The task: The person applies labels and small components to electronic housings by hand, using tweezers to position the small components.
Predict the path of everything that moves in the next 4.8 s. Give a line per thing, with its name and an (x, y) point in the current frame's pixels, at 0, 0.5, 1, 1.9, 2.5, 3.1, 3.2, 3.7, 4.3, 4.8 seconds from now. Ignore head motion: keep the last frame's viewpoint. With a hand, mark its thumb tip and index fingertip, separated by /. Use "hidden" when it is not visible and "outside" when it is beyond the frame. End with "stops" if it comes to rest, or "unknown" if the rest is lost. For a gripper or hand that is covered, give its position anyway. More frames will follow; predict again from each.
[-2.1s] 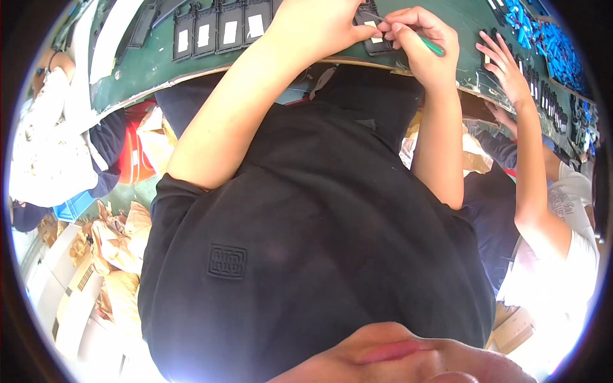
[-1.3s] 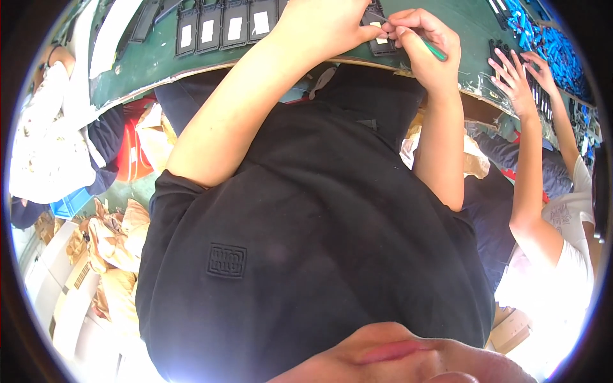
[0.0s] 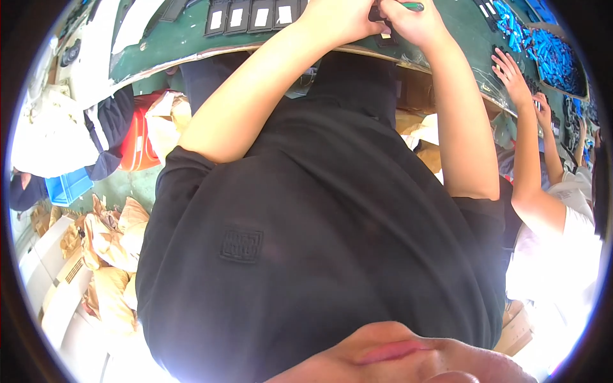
green-handled tweezers: (404, 6) hidden hidden (444, 26) (412, 42) (407, 43) (408, 42) (408, 41) (410, 37) (408, 33)
black plastic housing with label: (385, 23) (382, 26) (382, 26) (369, 22) (374, 27) stops
left hand: (387, 27)/outside (418, 5)/outside outside (369, 20)/outside (374, 25)/(359, 17) stops
right hand: (388, 3)/(393, 11) outside outside (427, 6)/outside (400, 25)/(388, 22) (393, 30)/(387, 24) (394, 29)/(387, 25) (396, 29)/(388, 24) (395, 24)/(385, 23) (390, 24)/(383, 20)

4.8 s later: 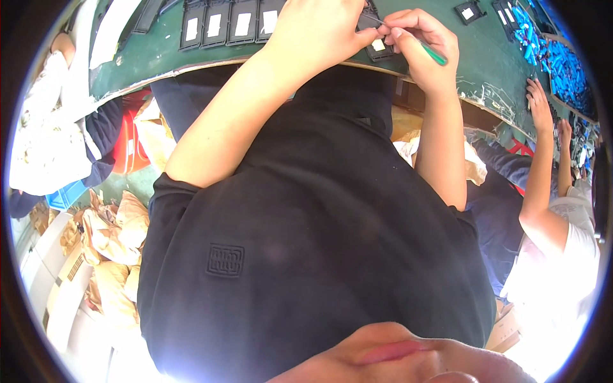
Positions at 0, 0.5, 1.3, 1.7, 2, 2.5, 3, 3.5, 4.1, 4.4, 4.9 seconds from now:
green-handled tweezers: (418, 43) (418, 43) (412, 30) (457, 46) (437, 37) (416, 53) (407, 52) (416, 44) (405, 49) stops
black plastic housing with label: (377, 37) (378, 38) (373, 34) (415, 22) (429, 24) (452, 30) stops
black plastic housing with label: hidden hidden hidden (320, 15) (360, 35) (366, 38) stops
left hand: (375, 27)/outside (376, 30)/outside (344, 9)/outside (333, 10)/outside (360, 31)/(351, 9) (366, 35)/(357, 17) (365, 34)/(353, 23) (362, 35)/(354, 22) (362, 32)/(354, 12) (361, 32)/(355, 6) (363, 32)/(355, 6)
right hand: (398, 30)/(390, 25) (394, 33)/(389, 30) (408, 27)/(399, 35) (445, 29)/(437, 25) (426, 19)/(409, 10) (403, 35)/(390, 29) (394, 34)/(382, 29) (396, 30)/(382, 26) (394, 31)/(381, 29) (396, 32)/(383, 29) (386, 32)/(374, 28)

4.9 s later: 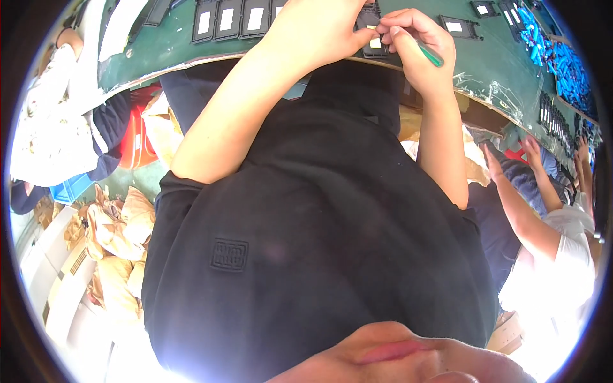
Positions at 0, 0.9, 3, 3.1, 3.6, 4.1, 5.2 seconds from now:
green-handled tweezers: (416, 45) (415, 26) (405, 40) (404, 41) (414, 36) (411, 37) (448, 61)
black plastic housing with label: (374, 34) (376, 36) (457, 33) stops
black plastic housing with label: (280, 11) (280, 11) (365, 35) (364, 35) (365, 34) (365, 35) (397, 26)
left hand: (373, 29)/(366, 3) (371, 27)/(367, 5) (362, 25)/(346, 12) (359, 24)/(345, 12) (358, 30)/(352, 5) (354, 27)/outside (243, 8)/outside
right hand: (395, 29)/(383, 25) (392, 17)/(381, 23) (388, 26)/(374, 21) (388, 24)/(373, 22) (393, 25)/(377, 24) (389, 26)/(372, 25) (436, 48)/(428, 45)

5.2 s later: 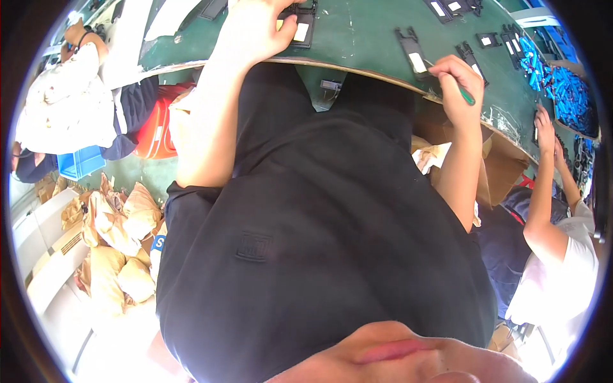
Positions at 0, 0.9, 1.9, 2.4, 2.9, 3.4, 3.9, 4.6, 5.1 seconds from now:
green-handled tweezers: (454, 85) (401, 58) (397, 55) (396, 41) (392, 49) (392, 47) (387, 35) (454, 69) (396, 24)
black plastic housing with label: (414, 54) (436, 6) stops
black plastic housing with label: (302, 28) (359, 48) (363, 51) (362, 49) (361, 48) (362, 49) (361, 49) (445, 41) (456, 44)
black plastic housing with label: (279, 24) (279, 24) (279, 24) (279, 24) (279, 24) (279, 24) (279, 24) (310, 24) (346, 23)
black plastic housing with label: (255, 26) (255, 26) (255, 26) (255, 26) (255, 26) (255, 26) (255, 26) (289, 29) (331, 35)
left hand: (294, 21)/(304, 0) (357, 51)/(348, 33) (360, 50)/(350, 38) (359, 50)/(349, 38) (359, 46)/(345, 3) (358, 45)/(347, 12) (352, 42)/(345, 23) (297, 34)/(274, 11) (335, 20)/(329, 5)
right hand: (444, 74)/(438, 72) (382, 44)/(377, 42) (382, 44)/(373, 40) (380, 35)/(369, 37) (375, 41)/(367, 38) (375, 40)/(367, 39) (366, 31)/(363, 37) (432, 43)/(431, 41) (371, 12)/(366, 14)

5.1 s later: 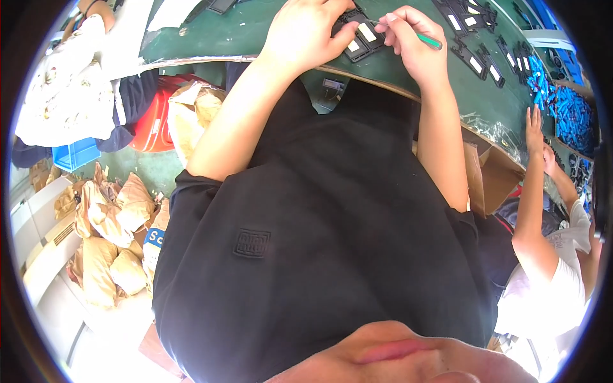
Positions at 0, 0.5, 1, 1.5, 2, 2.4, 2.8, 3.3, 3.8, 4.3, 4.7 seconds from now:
green-handled tweezers: (414, 34) (421, 38) (410, 38) (410, 39) (402, 25) (404, 36) (403, 35) (398, 38) (390, 21) (456, 78) (407, 50)
black plastic housing with label: (365, 30) (364, 29) (365, 30) (363, 29) (363, 28) (364, 31) (363, 30) (363, 29) (362, 28) (447, 51) (449, 54)
left hand: (355, 25)/(350, 9) (361, 36)/(355, 15) (361, 39)/(355, 17) (362, 39)/(354, 17) (359, 38)/(354, 17) (354, 31)/(349, 3) (353, 30)/(348, 1) (355, 29)/(349, 1) (347, 28)/(346, 4) (352, 37)/(349, 11) (354, 38)/(347, 24)
right hand: (390, 20)/(384, 21) (401, 26)/(393, 22) (393, 28)/(383, 23) (392, 28)/(382, 24) (397, 23)/(386, 26) (385, 24)/(380, 28) (382, 24)/(377, 27) (373, 25)/(367, 27) (378, 18)/(372, 19) (448, 60)/(446, 56) (391, 35)/(378, 30)

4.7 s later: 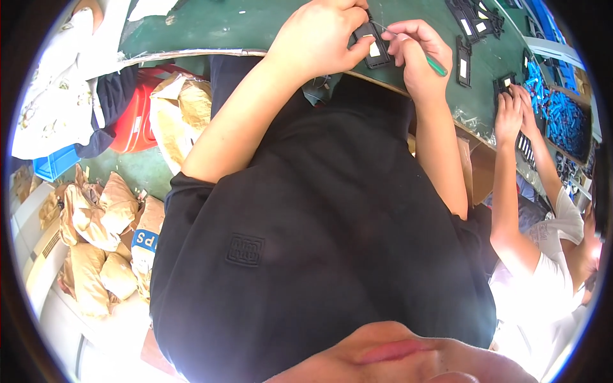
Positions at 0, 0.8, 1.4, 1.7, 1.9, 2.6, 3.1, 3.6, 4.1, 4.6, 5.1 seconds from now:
green-handled tweezers: (420, 53) (410, 55) (412, 51) (409, 50) (413, 51) (410, 47) (415, 42) (416, 43) (416, 34) (445, 96) (499, 115)
black plastic housing with label: (464, 21) (464, 21) (464, 21) (464, 21) (464, 21) (464, 21) (464, 21) (464, 21) (464, 21) (464, 21) (440, 45)
black plastic housing with label: (372, 45) (370, 45) (373, 45) (370, 43) (372, 42) (373, 43) (371, 42) (371, 44) (371, 43) (409, 86) (469, 95)
left hand: (369, 37)/(364, 21) (367, 38)/(357, 28) (370, 38)/(358, 29) (366, 35)/(360, 18) (368, 35)/(362, 4) stops
right hand: (404, 35)/(392, 29) (394, 38)/(384, 33) (394, 31)/(384, 30) (391, 32)/(385, 35) (389, 32)/(381, 33) (382, 29)/(379, 35) (384, 27)/(377, 30) (386, 30)/(381, 34) (388, 28)/(379, 34) (427, 82)/(420, 83) (492, 101)/(486, 99)

